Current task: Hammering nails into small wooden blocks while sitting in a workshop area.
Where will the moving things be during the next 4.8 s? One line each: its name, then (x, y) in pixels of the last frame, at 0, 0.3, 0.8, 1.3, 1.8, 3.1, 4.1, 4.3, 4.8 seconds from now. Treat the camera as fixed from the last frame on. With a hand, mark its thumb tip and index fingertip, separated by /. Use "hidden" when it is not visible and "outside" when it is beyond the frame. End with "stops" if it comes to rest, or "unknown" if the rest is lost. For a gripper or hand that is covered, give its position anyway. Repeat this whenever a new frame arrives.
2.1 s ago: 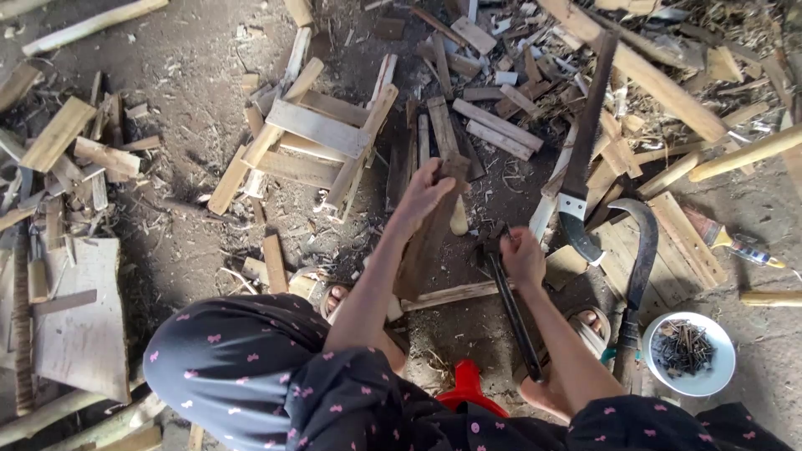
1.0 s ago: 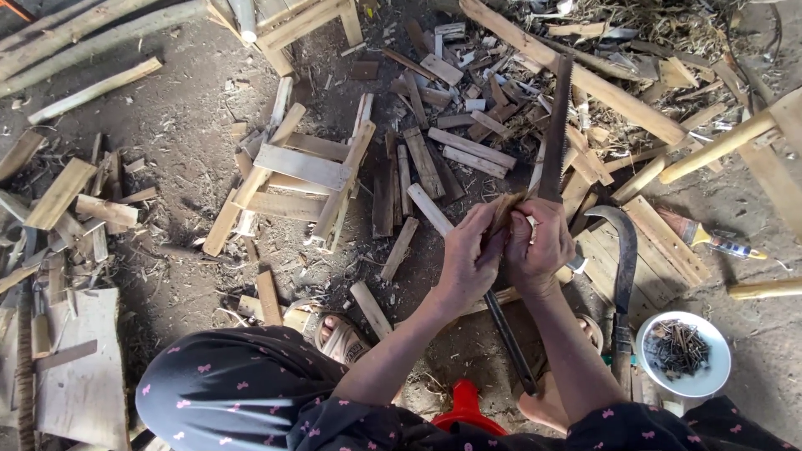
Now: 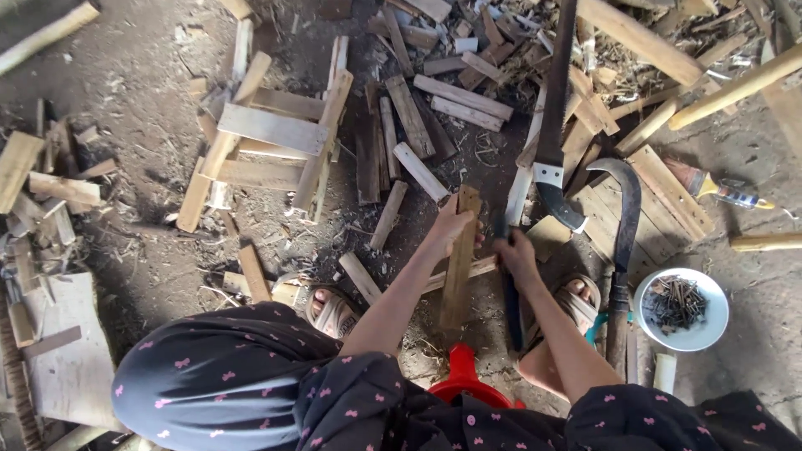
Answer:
flat brown wooden slat: (460, 257) (474, 216) (473, 217) (473, 218) (473, 215) (438, 266) (499, 209) (500, 205) (492, 245)
black-handled claw hammer: (510, 288) (520, 239) (501, 244) (494, 238) (508, 282) (497, 242) (512, 288) stops
left hand: (472, 215)/(470, 196) (469, 234)/(467, 218) (468, 234)/(469, 224) (466, 239)/(466, 223) (466, 234)/(466, 227) (460, 237)/(452, 226) (509, 212)/(510, 176) (508, 213)/(507, 179) (519, 216)/(527, 185)
right hand: (497, 245)/(499, 244) (513, 240)/(518, 243) (500, 234)/(500, 249) (493, 239)/(497, 249) (498, 241)/(498, 256) (495, 238)/(499, 242) (521, 200)/(522, 192) (514, 203)/(520, 196) (526, 191)/(530, 195)

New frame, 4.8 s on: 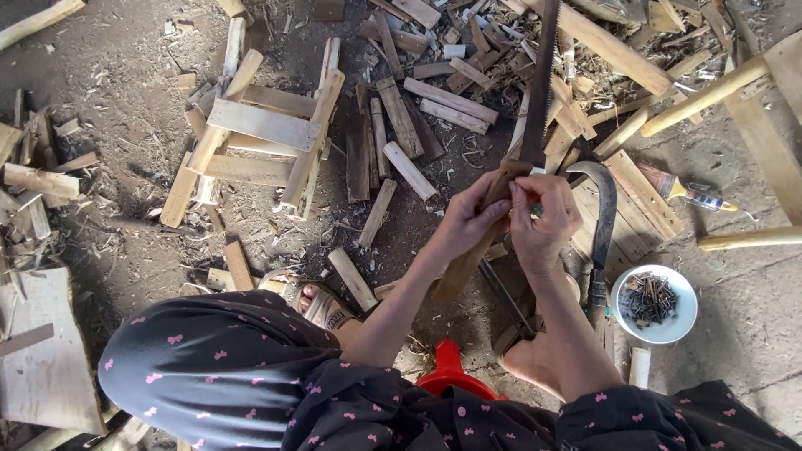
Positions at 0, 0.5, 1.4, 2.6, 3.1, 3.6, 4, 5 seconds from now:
flat brown wooden slat: (481, 231) (457, 240) (372, 166) (364, 208) (363, 220) (362, 220) (363, 220) (357, 217)
black-handled claw hammer: (501, 291) (501, 291) (501, 291) hidden hidden hidden hidden (484, 229)
short pale wooden peg: (410, 170) (410, 170) (411, 172) (427, 204) (430, 208) hidden hidden hidden
left hand: (507, 202)/(515, 172) (488, 204)/(500, 181) (375, 182)/(365, 161) (420, 199)/(414, 175) (422, 207)/(412, 183) stops
right hand: (514, 179)/(518, 182) (490, 179)/(490, 160) (430, 172)/(434, 168) (422, 204)/(426, 189) (426, 213)/(426, 193) (432, 214)/(433, 188) (430, 212)/(433, 185) (472, 233)/(481, 234)

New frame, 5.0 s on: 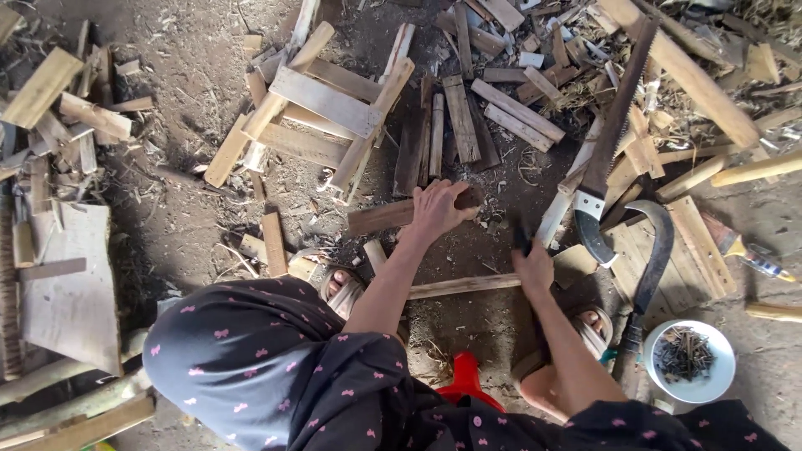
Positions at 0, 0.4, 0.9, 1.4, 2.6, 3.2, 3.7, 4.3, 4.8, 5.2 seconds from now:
flat brown wooden slat: (406, 212) (411, 211) (409, 213) (409, 213) (411, 213) (411, 213) (411, 213) (423, 217) (413, 211) (424, 216)
black-handled claw hammer: (524, 246) (513, 216) (506, 207) (505, 220) (531, 201) (532, 200) (529, 218) (522, 275) (512, 258) (489, 256)
left hand: (473, 211)/(468, 186) (476, 212)/(472, 187) (473, 213)/(467, 191) (472, 211)/(468, 188) (473, 214)/(471, 191) (473, 218)/(472, 195) (470, 211)/(470, 188) (484, 216)/(481, 195) (473, 211)/(470, 187) (483, 216)/(482, 193)
right hand: (515, 249)/(523, 251) (500, 215)/(510, 223) (502, 207)/(518, 208) (501, 215)/(512, 225) (522, 199)/(533, 200) (515, 193)/(528, 208) (524, 205)/(519, 219) (542, 220)/(525, 236) (515, 244)/(523, 238) (494, 209)/(494, 198)

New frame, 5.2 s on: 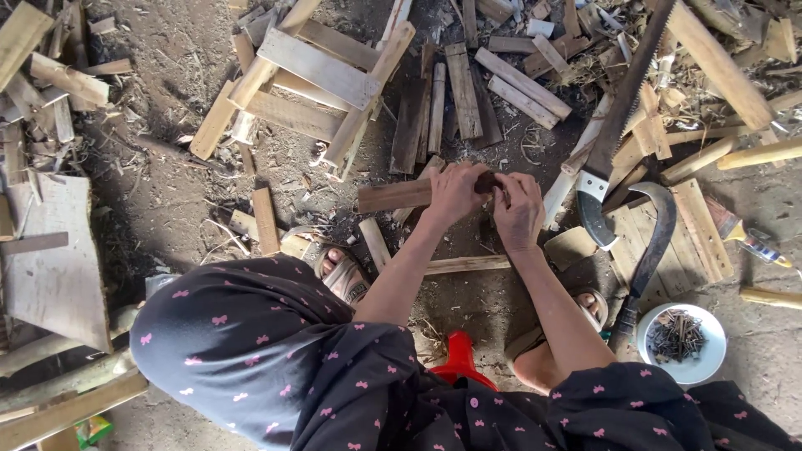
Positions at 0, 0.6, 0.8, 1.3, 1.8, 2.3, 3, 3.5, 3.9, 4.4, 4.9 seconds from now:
flat brown wooden slat: (424, 193) (426, 194) (426, 196) (408, 218) (493, 191) (516, 149) (521, 166) (531, 156) (535, 158) (527, 160) (519, 194)
black-handled claw hammer: (491, 236) (523, 273) (511, 255) (527, 251) (571, 213) (585, 236) (600, 248) (596, 255) (602, 257) (600, 229) (598, 255)
left hand: (485, 194)/(486, 169) (493, 192)/(489, 169) (492, 199)/(488, 171) (482, 194)/(465, 163) (509, 154)/(508, 120) (524, 156)/(524, 107) (525, 165)/(546, 117) (532, 162)/(552, 118) (528, 164)/(562, 118) (522, 173)/(547, 129) (543, 174)/(567, 136)
right hand: (497, 187)/(498, 175) (496, 229)/(519, 222) (504, 262)/(516, 251) (513, 218)/(518, 224) (588, 178)/(571, 167) (579, 213)/(588, 196) (578, 221)/(589, 210) (588, 223)/(595, 209) (584, 227)/(589, 209) (570, 216)/(592, 204) (591, 216)/(587, 197)

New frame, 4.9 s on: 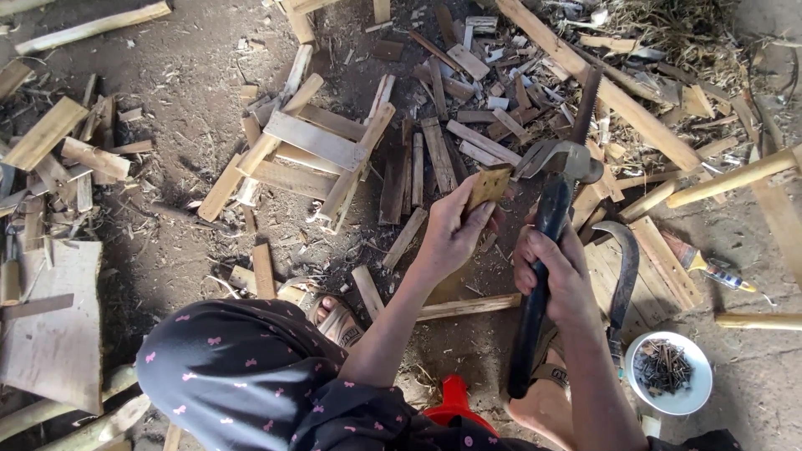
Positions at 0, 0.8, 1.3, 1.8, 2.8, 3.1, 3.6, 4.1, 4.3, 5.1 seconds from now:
flat brown wooden slat: (474, 219) (489, 192) (482, 195) (467, 245) (443, 210) (430, 217) (425, 222) (476, 195) (461, 249) (460, 246)
black-handled claw hammer: (541, 263) (546, 267) (539, 255) (530, 248) (552, 296) (549, 296) (535, 291) (512, 275) (501, 271) (561, 278)
left hand: (491, 203)/(502, 171) (477, 196)/(499, 158) (482, 207)/(493, 166) (491, 211)/(496, 176) (476, 193)/(499, 161) (469, 198)/(499, 161) (464, 199)/(493, 164) (472, 211)/(485, 172) (480, 210)/(483, 183) (487, 196)/(496, 197)
right hand: (532, 233)/(529, 219) (528, 235)/(532, 230) (521, 236)/(540, 231) (512, 238)/(537, 233) (530, 249)/(515, 249) (523, 251)/(513, 248) (512, 248)/(507, 249) (500, 249)/(502, 245) (496, 243)/(498, 239) (566, 218)/(545, 226)

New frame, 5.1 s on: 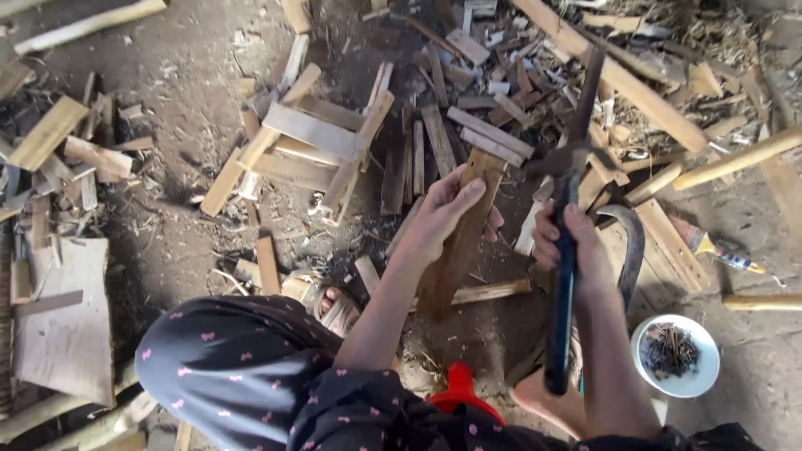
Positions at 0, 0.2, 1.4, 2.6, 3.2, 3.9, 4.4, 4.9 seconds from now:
flat brown wooden slat: (460, 233) (466, 249) (489, 229) (489, 232) (487, 233) (499, 280) (494, 281) (483, 260)
black-handled claw hammer: (563, 263) (560, 251) (555, 238) (551, 239) (546, 247) hidden hidden (520, 324)
left hand: (486, 182)/(495, 183) (484, 188)/(502, 183) (491, 233)/(496, 219) (493, 233)/(501, 222) (483, 220)/(495, 209) (526, 234)/(525, 220) (524, 231)/(527, 222) (490, 200)/(509, 186)
right hand: (567, 203)/(546, 211) (536, 215)/(538, 207) (546, 219)/(542, 233) (544, 222)/(535, 235) (534, 224)/(528, 233) (512, 278)/(517, 276) (486, 291)/(504, 282) (501, 277)/(501, 278)

